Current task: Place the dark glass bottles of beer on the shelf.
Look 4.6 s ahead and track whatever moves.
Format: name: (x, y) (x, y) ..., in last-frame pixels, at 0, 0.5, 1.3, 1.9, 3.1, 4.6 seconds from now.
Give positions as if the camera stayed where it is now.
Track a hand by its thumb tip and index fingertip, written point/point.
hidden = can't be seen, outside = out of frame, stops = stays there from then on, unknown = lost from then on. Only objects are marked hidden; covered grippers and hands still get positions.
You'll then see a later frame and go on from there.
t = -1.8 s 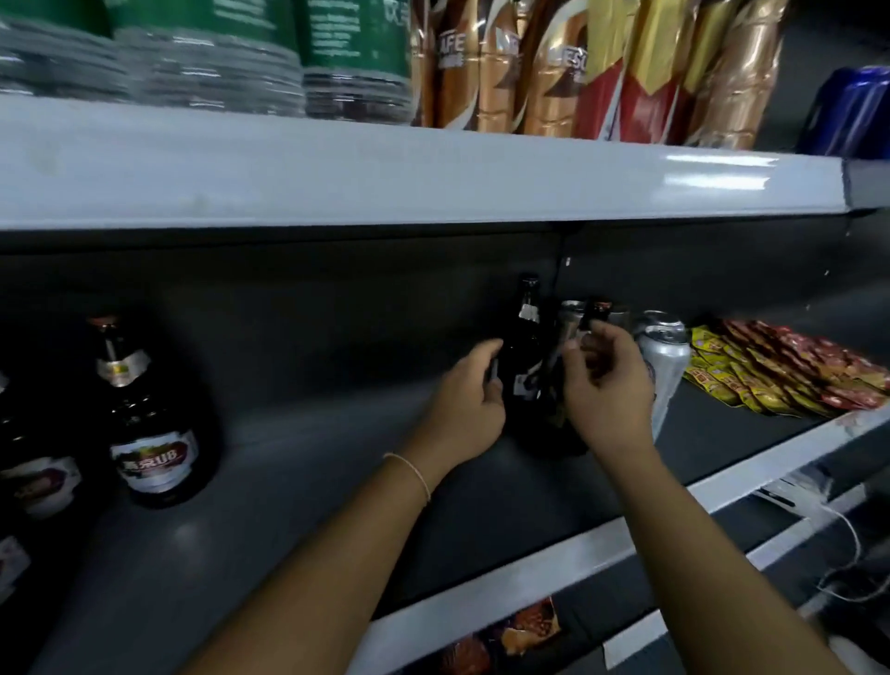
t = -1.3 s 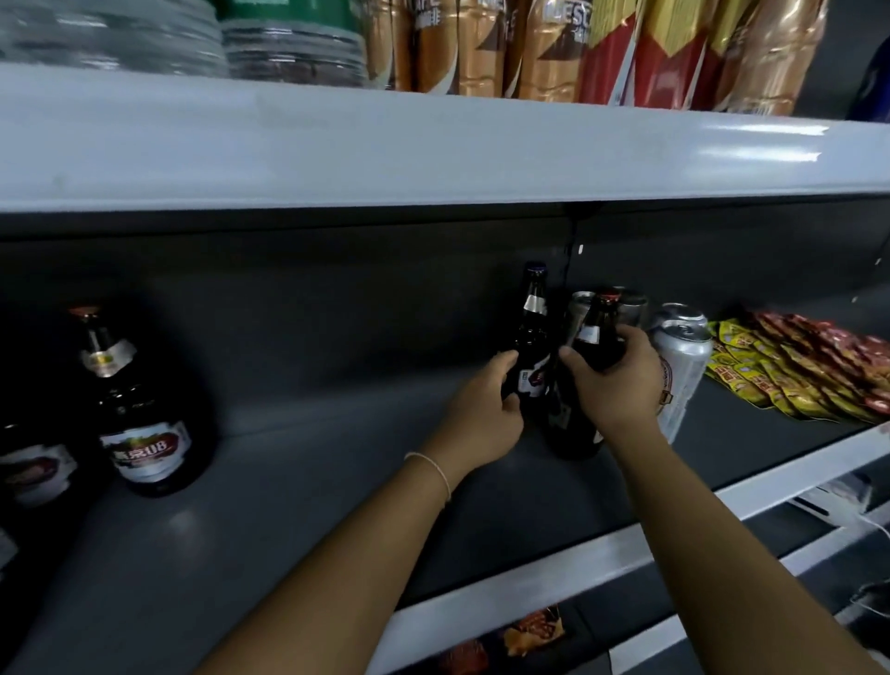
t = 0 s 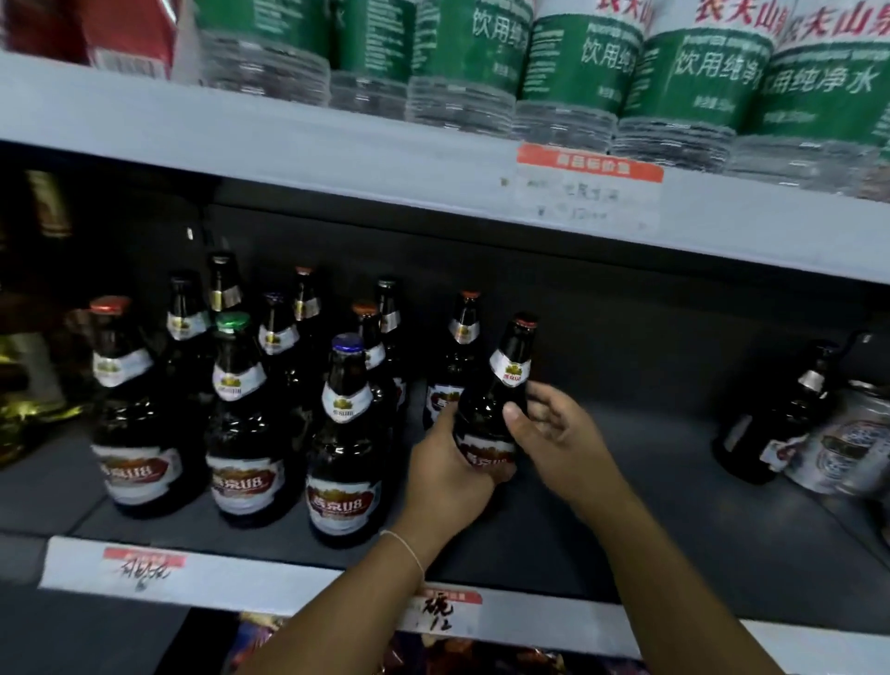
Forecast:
dark beer bottle with red cap: (494, 406) (460, 411) (452, 418) (449, 416) (445, 403) (445, 403)
dark beer bottle with blue cap: (779, 422) (779, 422) (779, 422) (779, 422) (779, 422) (631, 439)
left hand: (517, 470)/(490, 418) (481, 464)/(456, 408) (438, 497)/(415, 421) (439, 498)/(409, 417) (767, 421)/(767, 388) (660, 510)/(618, 446)
right hand: (505, 414)/(513, 384) (465, 422)/(477, 384) (463, 456)/(467, 423) (460, 456)/(467, 422) (800, 428)/(815, 408) (635, 384)/(666, 380)

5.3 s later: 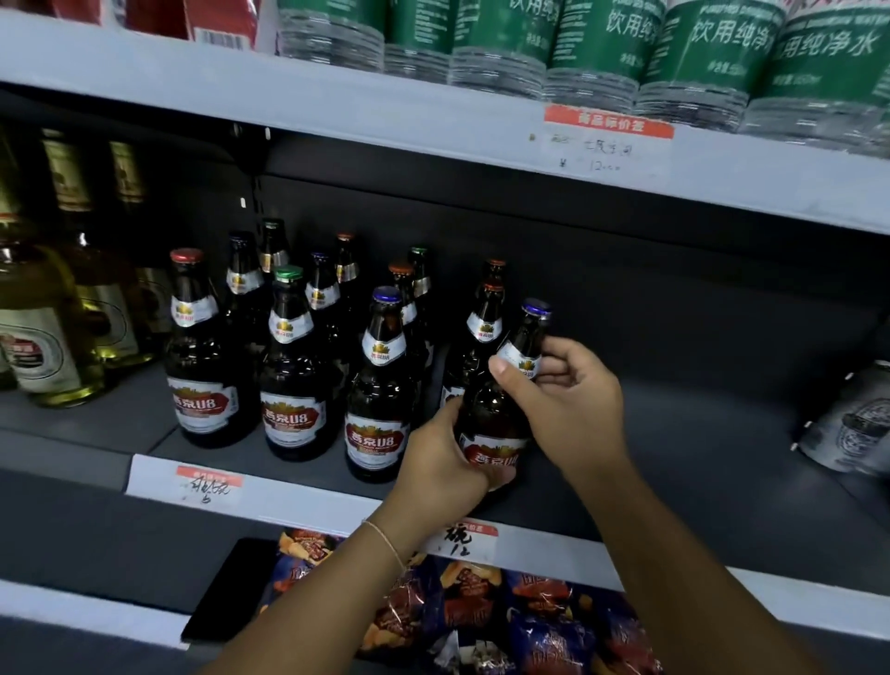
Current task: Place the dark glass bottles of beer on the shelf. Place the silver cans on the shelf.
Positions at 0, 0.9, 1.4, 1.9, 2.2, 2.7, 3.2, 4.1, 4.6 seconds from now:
dark beer bottle with blue cap: (501, 406) (476, 413) (475, 410) (474, 411) (476, 411) (475, 410) (471, 407) (466, 406) (465, 414)
left hand: (512, 471)/(488, 408) (464, 489)/(447, 417) (458, 473)/(431, 406) (440, 477)/(431, 411) (397, 461)/(390, 458) (403, 442)/(357, 423) (401, 442)/(358, 423) (464, 484)/(460, 478) (676, 449)/(677, 415)
right hand: (497, 362)/(519, 342) (475, 475)/(489, 428) (468, 479)/(480, 433) (463, 481)/(480, 434) (456, 488)/(479, 435) (456, 491)/(475, 443) (451, 483)/(468, 438) (471, 472)/(494, 428) (717, 466)/(724, 438)

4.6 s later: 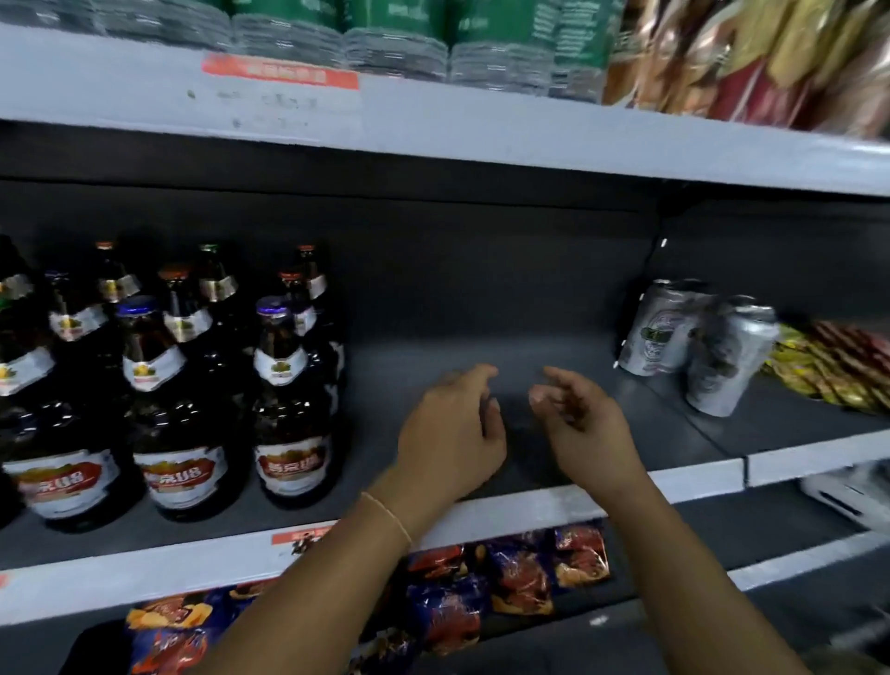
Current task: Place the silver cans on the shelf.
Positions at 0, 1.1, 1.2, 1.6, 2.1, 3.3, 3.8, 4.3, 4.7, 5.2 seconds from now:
silver beer can: (730, 362) (755, 350) (750, 347) (628, 338) (483, 336) (400, 324) stops
left hand: (493, 397)/(493, 364) (673, 367)/(682, 342) (667, 362)/(672, 340) (582, 324)/(578, 311) (427, 352)/(428, 332) (389, 350)/(373, 339) (391, 355)/(384, 343) (392, 351)/(385, 347) (502, 336)/(500, 326) (634, 334)/(633, 316)
right hand: (536, 401)/(541, 375) (705, 378)/(737, 360) (697, 375)/(729, 358) (589, 368)/(608, 342) (460, 370)/(473, 337) (399, 369)/(404, 343) (398, 368)/(403, 339) (411, 363)/(429, 333) (542, 322)/(556, 299) (675, 327)/(691, 313)

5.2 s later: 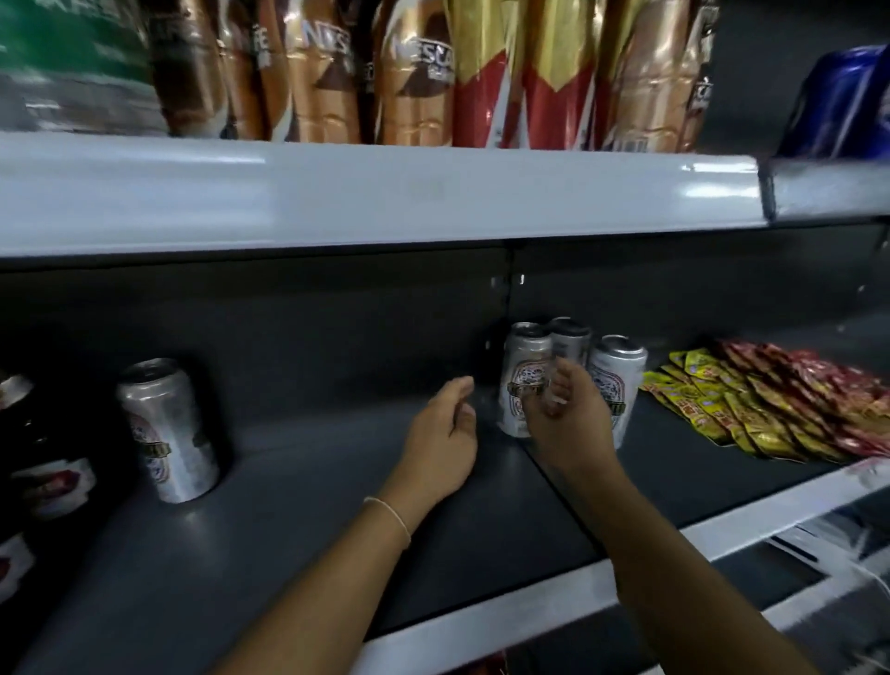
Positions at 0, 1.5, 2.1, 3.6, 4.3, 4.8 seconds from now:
silver beer can: (168, 431) (168, 431) (168, 431) (159, 397) (165, 390) (172, 392)
silver beer can: (524, 379) (369, 411) (169, 472) (173, 468) (168, 469) (176, 468)
left hand: (466, 404)/(471, 378) (287, 428)/(295, 401) (97, 477)/(121, 445) (170, 517)/(134, 473) (161, 526)/(127, 473) (181, 534)/(125, 479)
right hand: (519, 389)/(544, 366) (347, 454)/(361, 402) (116, 538)/(141, 475) (140, 397)/(146, 371) (139, 387)/(170, 355) (220, 413)/(212, 394)

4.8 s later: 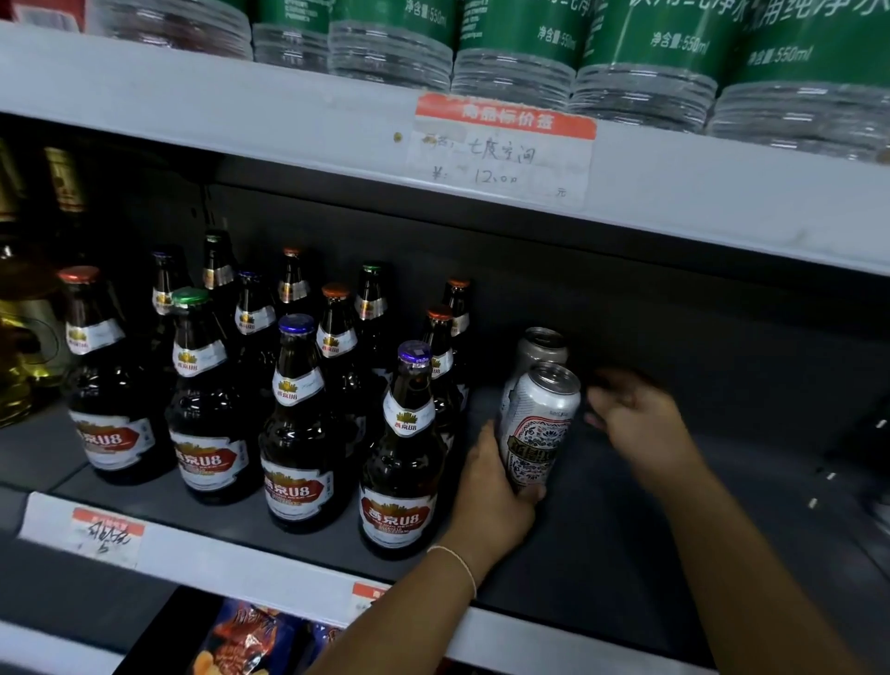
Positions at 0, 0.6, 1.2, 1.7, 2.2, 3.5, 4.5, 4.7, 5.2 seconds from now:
silver beer can: (537, 425) (532, 423) (532, 414) (533, 415) (539, 405) stops
silver beer can: outside outside outside outside outside outside (702, 491) (622, 482) (572, 470)
left hand: (545, 484)/(500, 417) (527, 483)/(522, 438) (523, 471)/(513, 441) (522, 480)/(511, 446) (642, 460)/(644, 433) outside (740, 580)/(706, 484) (650, 575)/(613, 475) (583, 565)/(536, 466)
right hand: (588, 393)/(587, 375) (530, 469)/(535, 446) (528, 461)/(535, 437) (529, 461)/(539, 434) (660, 475)/(658, 453) outside (705, 504)/(748, 454) (620, 501)/(666, 451) (584, 473)/(609, 441)

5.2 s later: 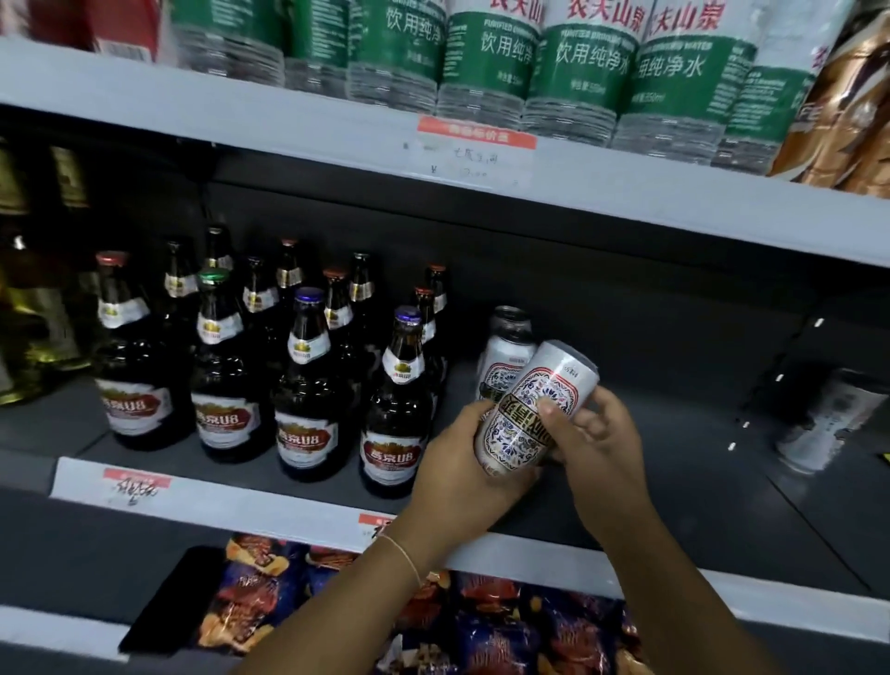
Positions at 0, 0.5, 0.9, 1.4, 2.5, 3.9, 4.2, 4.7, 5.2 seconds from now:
silver beer can: (534, 409) (534, 415) (541, 431) (517, 440) (507, 410) (507, 404) (500, 413) stops
left hand: (543, 472)/(506, 404) (549, 422)/(523, 395) (547, 385)/(516, 383) (532, 355)/(513, 388) (484, 428)/(488, 411) (512, 422)/(512, 416) (623, 405)/(621, 391) (803, 403)/(796, 394) (835, 414)/(825, 396)
right hand: (542, 406)/(561, 383) (562, 417)/(539, 431) (502, 463)/(523, 416) (494, 476)/(508, 431) (490, 468)/(501, 420) (528, 461)/(541, 415) (612, 451)/(621, 405) (800, 447)/(814, 409) (838, 417)/(874, 410)

